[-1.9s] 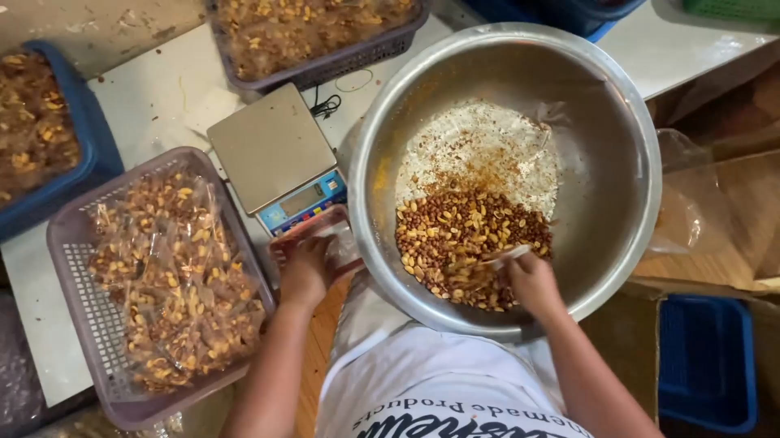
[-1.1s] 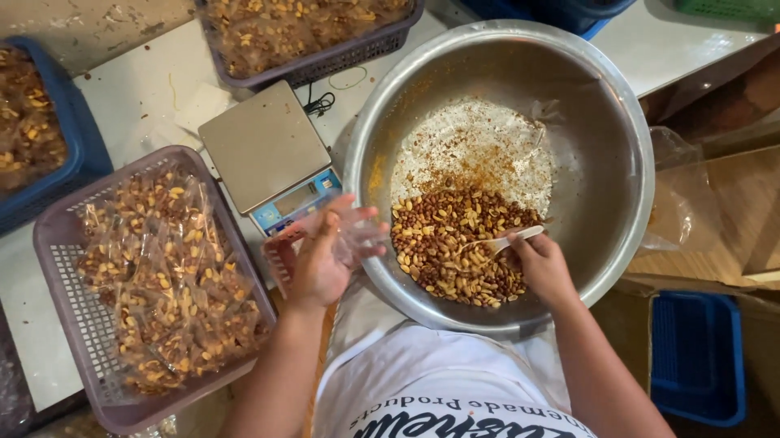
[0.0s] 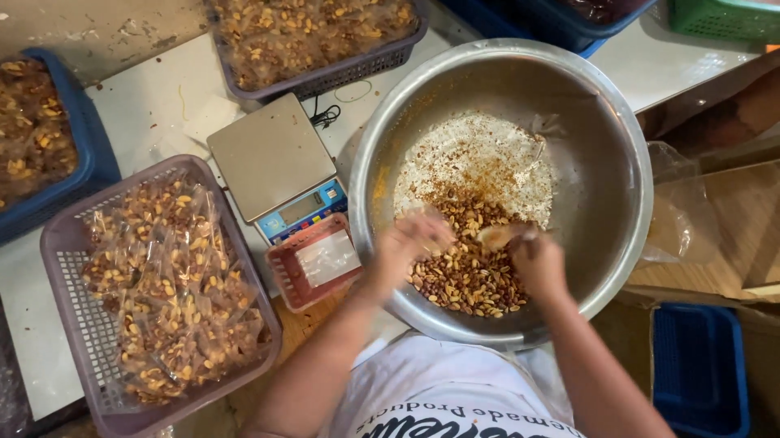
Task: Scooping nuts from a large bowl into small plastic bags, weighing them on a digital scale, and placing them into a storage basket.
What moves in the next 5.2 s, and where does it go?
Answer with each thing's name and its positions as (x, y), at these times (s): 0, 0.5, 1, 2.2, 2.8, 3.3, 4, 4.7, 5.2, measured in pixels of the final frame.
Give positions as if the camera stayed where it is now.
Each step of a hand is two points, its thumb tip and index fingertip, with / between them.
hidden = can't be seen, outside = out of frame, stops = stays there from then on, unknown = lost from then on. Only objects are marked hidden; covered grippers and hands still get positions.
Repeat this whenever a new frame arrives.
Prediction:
white plastic spoon: (507, 236) (484, 257) (486, 239) (521, 213) (515, 247) (514, 243) (515, 227) (496, 262) (506, 258)
small clear plastic bag: (427, 236) (278, 162) (278, 162) (278, 162) (278, 162) (278, 162) (278, 162) (278, 162) (427, 251)
small clear plastic bag: hidden hidden (333, 256) (447, 257) (452, 234) (448, 246) (450, 249) (276, 168) (244, 157)
left hand: (436, 235)/(440, 234) (316, 186)/(303, 167) (323, 263)/(324, 243) (461, 266)/(462, 260) (448, 241)/(465, 233) (457, 262)/(455, 258) (446, 251)/(458, 255) (290, 167)/(285, 160) (418, 245)/(424, 226)
right hand: (515, 252)/(518, 250) (506, 252)/(496, 254) (507, 233)/(495, 233) (549, 212)/(534, 207) (524, 246)/(527, 259) (530, 239)/(520, 240) (540, 240)/(525, 222) (513, 257)/(502, 256) (524, 251)/(512, 251)

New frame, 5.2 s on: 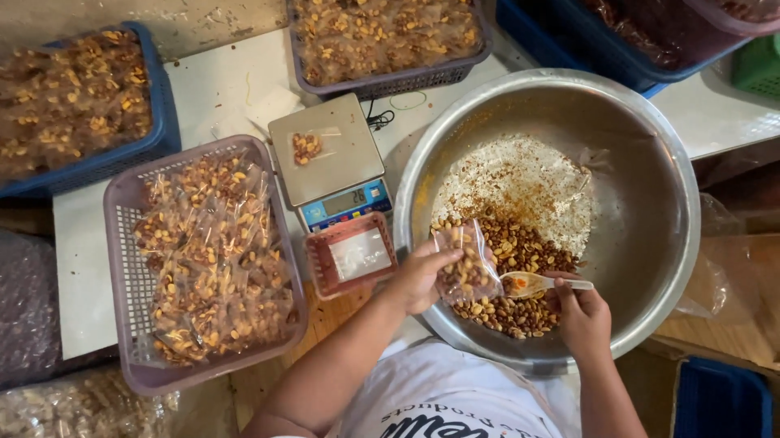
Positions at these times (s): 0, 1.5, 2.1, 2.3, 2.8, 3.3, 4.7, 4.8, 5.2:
white plastic spoon: (541, 283) (570, 262) (581, 259) (584, 257) (615, 274) (610, 253) (520, 259) (525, 254) (491, 280)
small clear plastic bag: (466, 263) (316, 164) (316, 164) (316, 164) (297, 160) (165, 220) hidden hidden hidden
small clear plastic bag: (311, 146) (463, 255) (495, 287) (490, 289) (328, 168) stops
small clear plastic bag: hidden hidden hidden hidden hidden hidden (370, 244) (393, 237) (396, 236)
left hand: (459, 255)/(467, 238) (490, 265)/(492, 258) (502, 313)/(511, 263) (496, 290)/(509, 285) (350, 175)/(330, 151) (166, 223)/(166, 215) (361, 218)/(377, 254) (387, 220)/(411, 222) (401, 231)/(415, 231)
right hand: (561, 280)/(547, 278) (598, 264)/(584, 256) (610, 257)/(592, 251) (614, 255)/(606, 248) (643, 272)/(636, 264) (646, 253)/(629, 247) (544, 253)/(532, 254) (548, 249)/(536, 249) (506, 279)/(499, 283)

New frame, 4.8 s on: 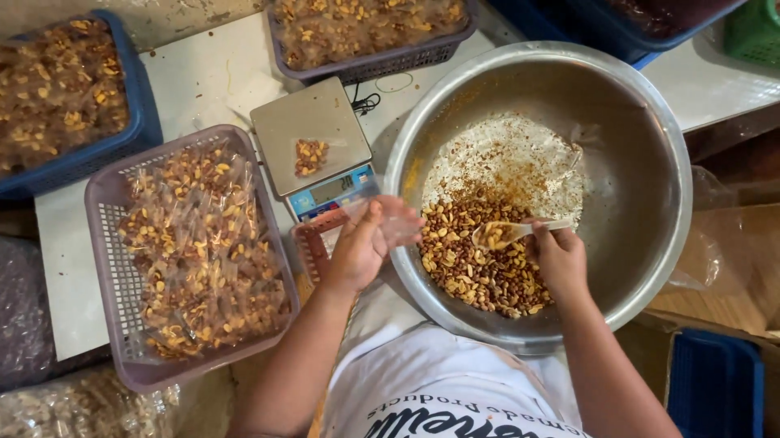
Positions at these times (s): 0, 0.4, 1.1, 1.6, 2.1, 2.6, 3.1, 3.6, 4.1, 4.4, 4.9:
white plastic spoon: (517, 231) (484, 260) (540, 230) (600, 250) (598, 250) (603, 253) (594, 255) (590, 260) (569, 255) (574, 267) (654, 244)
small clear plastic bag: (313, 156) (313, 156) (313, 156) (318, 136) (321, 192) (441, 242) (461, 262) (315, 152) (154, 217) hidden hidden
small clear plastic bag: (380, 219) (382, 217) (482, 252) (330, 127) (300, 132) (300, 132) (300, 132) (304, 131) (137, 215) hidden hidden
left hand: (374, 202)/(399, 203) (388, 212)/(402, 212) (479, 277)/(486, 245) (335, 119)/(343, 121) (326, 181)/(324, 174) (436, 232)/(448, 214) (443, 230)/(473, 241) (329, 161)/(327, 135) (118, 225)/(112, 224) (167, 242)/(139, 235) (395, 231)/(364, 199)
right hand: (540, 225)/(528, 225) (498, 257)/(492, 262) (576, 248)/(553, 238) (627, 254)/(617, 246) (624, 251)/(611, 246) (629, 253)/(618, 251) (618, 255)/(607, 250) (613, 260)/(603, 253) (594, 254)/(586, 248) (600, 268)/(592, 261) (676, 250)/(660, 236)

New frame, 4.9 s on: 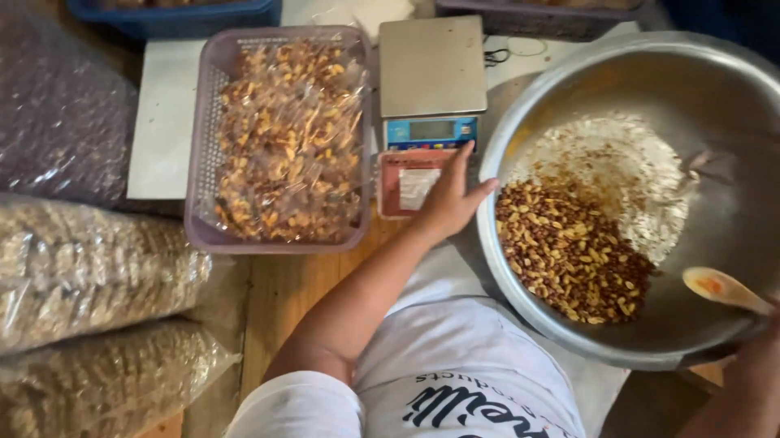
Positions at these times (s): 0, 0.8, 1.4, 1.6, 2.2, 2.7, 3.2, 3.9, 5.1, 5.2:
white plastic spoon: (743, 297) (762, 282) outside outside (738, 340) (766, 329) (691, 327) (571, 256) (634, 239) (663, 230)
large steel bowl of nuts: (643, 201) (655, 200) (677, 172) (673, 170) (776, 224) (729, 177) (648, 205) (652, 196) stops
small clear plastic bag: hidden hidden hidden hidden hidden hidden hidden (437, 187) (565, 245) (562, 242)
left hand: (494, 181)/(471, 141) (520, 159)/(496, 122) (507, 148)/(485, 118) (503, 147)/(484, 119) (610, 189)/(613, 143) (549, 130)/(546, 97) (503, 157)/(494, 133) (424, 185)/(431, 168) (567, 271)/(564, 250) (574, 266)/(573, 240)
right hand: (769, 310)/(753, 292) outside/(770, 277) outside outside (749, 359)/(753, 362) (779, 352)/outside (709, 344)/(710, 348) (593, 262)/(582, 261) (662, 262)/(646, 254) (674, 247)/(665, 237)

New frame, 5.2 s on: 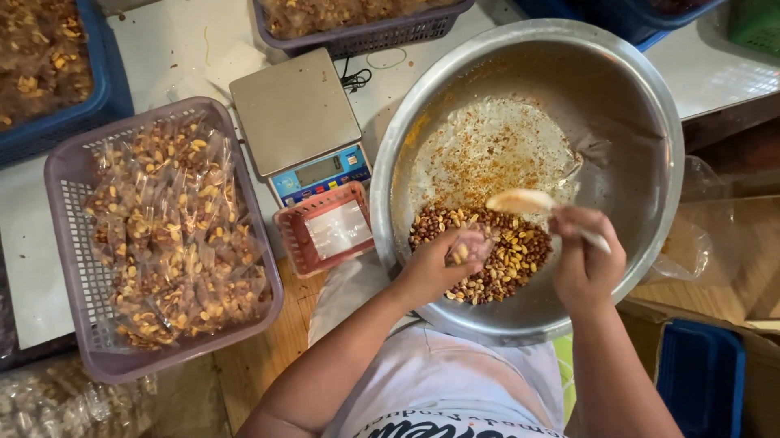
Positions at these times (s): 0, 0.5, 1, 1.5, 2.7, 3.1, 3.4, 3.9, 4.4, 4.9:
white plastic spoon: (546, 211) (490, 259) (495, 246) (504, 241) (548, 215) (504, 267) (551, 223) (571, 215) (529, 260) (537, 243)
small clear plastic bag: (466, 249) (295, 119) (293, 126) (293, 126) (293, 126) (293, 126) (293, 126) (293, 126) (289, 121) (315, 124)
small clear plastic bag: hidden hidden (339, 225) (343, 215) (465, 250) (469, 228) (469, 240) (469, 238) (269, 111) (269, 106)
left hand: (483, 270)/(477, 243) (304, 118)/(305, 113) (341, 244)/(343, 226) (342, 194)/(347, 206) (458, 264)/(454, 250) (475, 236)/(476, 231) (481, 259)/(479, 245) (480, 255)/(483, 237) (285, 110)/(291, 100) (288, 113)/(298, 116)
right hand: (561, 224)/(550, 218) (498, 254)/(490, 259) (518, 241)/(508, 238) (531, 235)/(520, 230) (564, 217)/(554, 212) (512, 261)/(507, 272) (580, 224)/(567, 223) (599, 235)/(585, 225) (542, 266)/(535, 256) (562, 244)/(550, 235)

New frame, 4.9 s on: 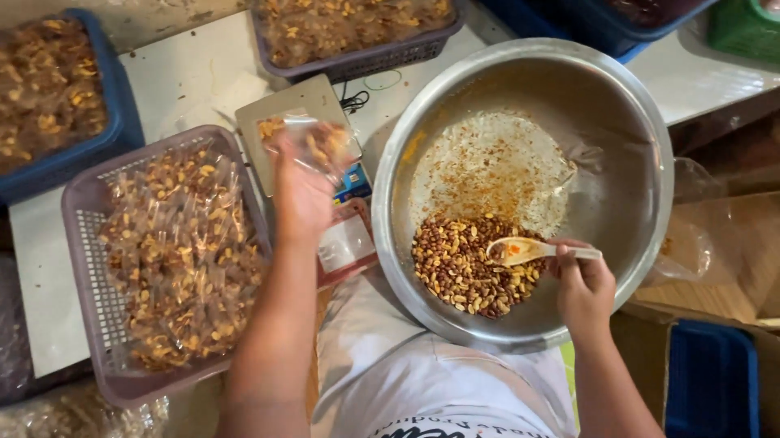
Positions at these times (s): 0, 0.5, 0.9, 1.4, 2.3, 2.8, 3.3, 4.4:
white plastic spoon: (540, 249) (563, 239) (563, 233) (568, 246) (546, 238) (561, 231) (589, 245) (604, 258)
small clear plastic bag: (322, 146) (481, 272) (477, 267) (304, 179) (279, 161) (279, 161) (267, 156) (476, 265)
small clear plastic bag: (275, 130) (275, 130) (275, 130) (275, 130) (466, 270) (473, 266) (307, 161) (294, 161)
left hand: (297, 137)/(306, 140) (480, 299)/(494, 255) (485, 295)/(489, 253) (315, 175)/(321, 168) (471, 292)/(474, 241) (481, 287)/(487, 257) (322, 167)/(311, 145) (477, 260)/(485, 229)
right hand: (564, 249)/(553, 242) (588, 234)/(573, 232) (589, 228)/(574, 227) (590, 242)/(584, 239) (570, 241)/(560, 233) (588, 230)/(578, 225) (614, 241)/(606, 237) (630, 257)/(618, 253)

